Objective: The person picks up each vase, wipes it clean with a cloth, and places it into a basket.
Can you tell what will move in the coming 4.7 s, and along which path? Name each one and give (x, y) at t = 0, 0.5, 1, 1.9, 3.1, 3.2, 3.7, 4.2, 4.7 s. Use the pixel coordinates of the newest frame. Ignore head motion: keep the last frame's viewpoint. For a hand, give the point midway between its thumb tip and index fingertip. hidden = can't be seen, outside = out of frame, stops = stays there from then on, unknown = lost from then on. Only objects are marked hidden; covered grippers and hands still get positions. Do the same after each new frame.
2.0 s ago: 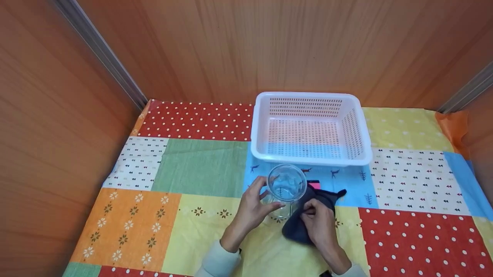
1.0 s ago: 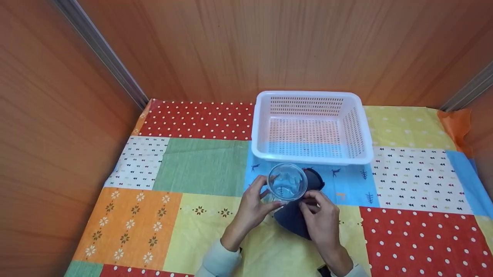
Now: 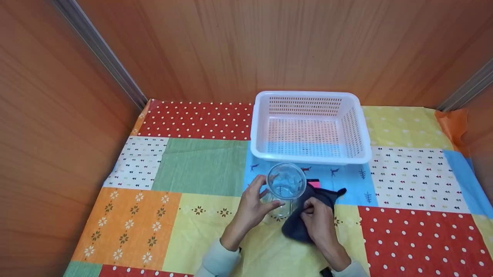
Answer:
dark navy cloth: (306, 212) (300, 207) (296, 210) (295, 210) (295, 208) (296, 206) (297, 205) (299, 206) (302, 209)
right hand: (300, 211) (297, 204) (297, 197) (295, 201) (294, 198) (295, 197) (296, 194) (297, 203) (298, 208)

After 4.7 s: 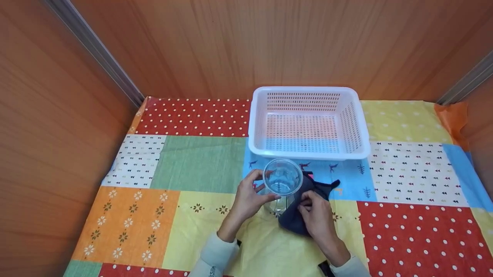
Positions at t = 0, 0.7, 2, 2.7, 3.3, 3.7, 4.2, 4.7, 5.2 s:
right hand: (296, 204) (294, 197) (295, 203) (296, 203) (293, 193) (294, 193) (297, 202) stops

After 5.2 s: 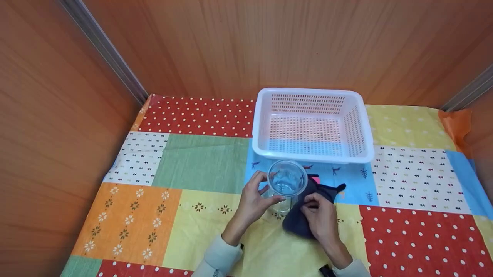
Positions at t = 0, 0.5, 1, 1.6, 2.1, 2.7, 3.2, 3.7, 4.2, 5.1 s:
right hand: (299, 205) (297, 194) (298, 195) (299, 203) (301, 207) (300, 204) (298, 195) (298, 196) (299, 202) (300, 206)

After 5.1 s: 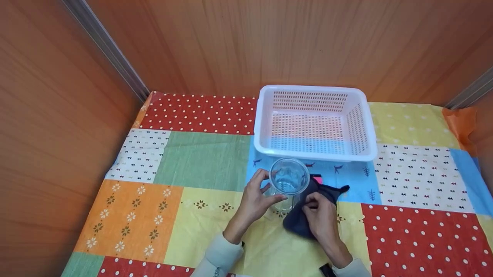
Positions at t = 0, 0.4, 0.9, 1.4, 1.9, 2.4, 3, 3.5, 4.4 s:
dark navy cloth: (307, 208) (303, 206) (296, 209) (296, 208) (301, 208) (306, 207) (307, 206) (301, 205) (300, 204)
right hand: (302, 205) (301, 201) (299, 194) (298, 195) (300, 200) (301, 204) (302, 202) (301, 195) (300, 193)

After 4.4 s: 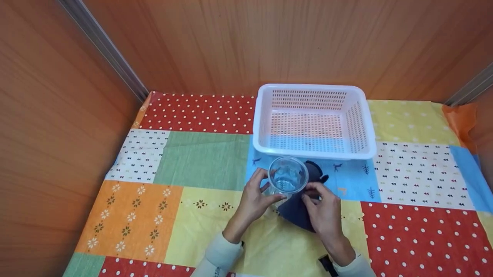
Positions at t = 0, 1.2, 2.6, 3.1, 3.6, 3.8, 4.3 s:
right hand: (299, 192) (303, 203) (300, 193) (301, 199) (301, 202) (301, 201) (300, 194)

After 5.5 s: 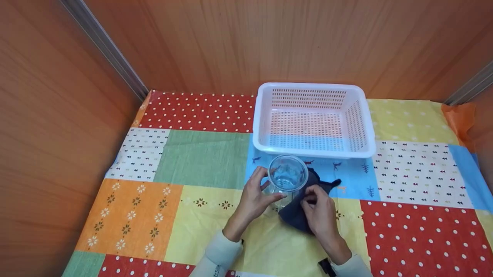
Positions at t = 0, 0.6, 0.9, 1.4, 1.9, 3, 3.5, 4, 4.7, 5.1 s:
right hand: (300, 198) (302, 202) (301, 202) (300, 196) (298, 188) (301, 201) (300, 200) (299, 194) (298, 189) (299, 194)

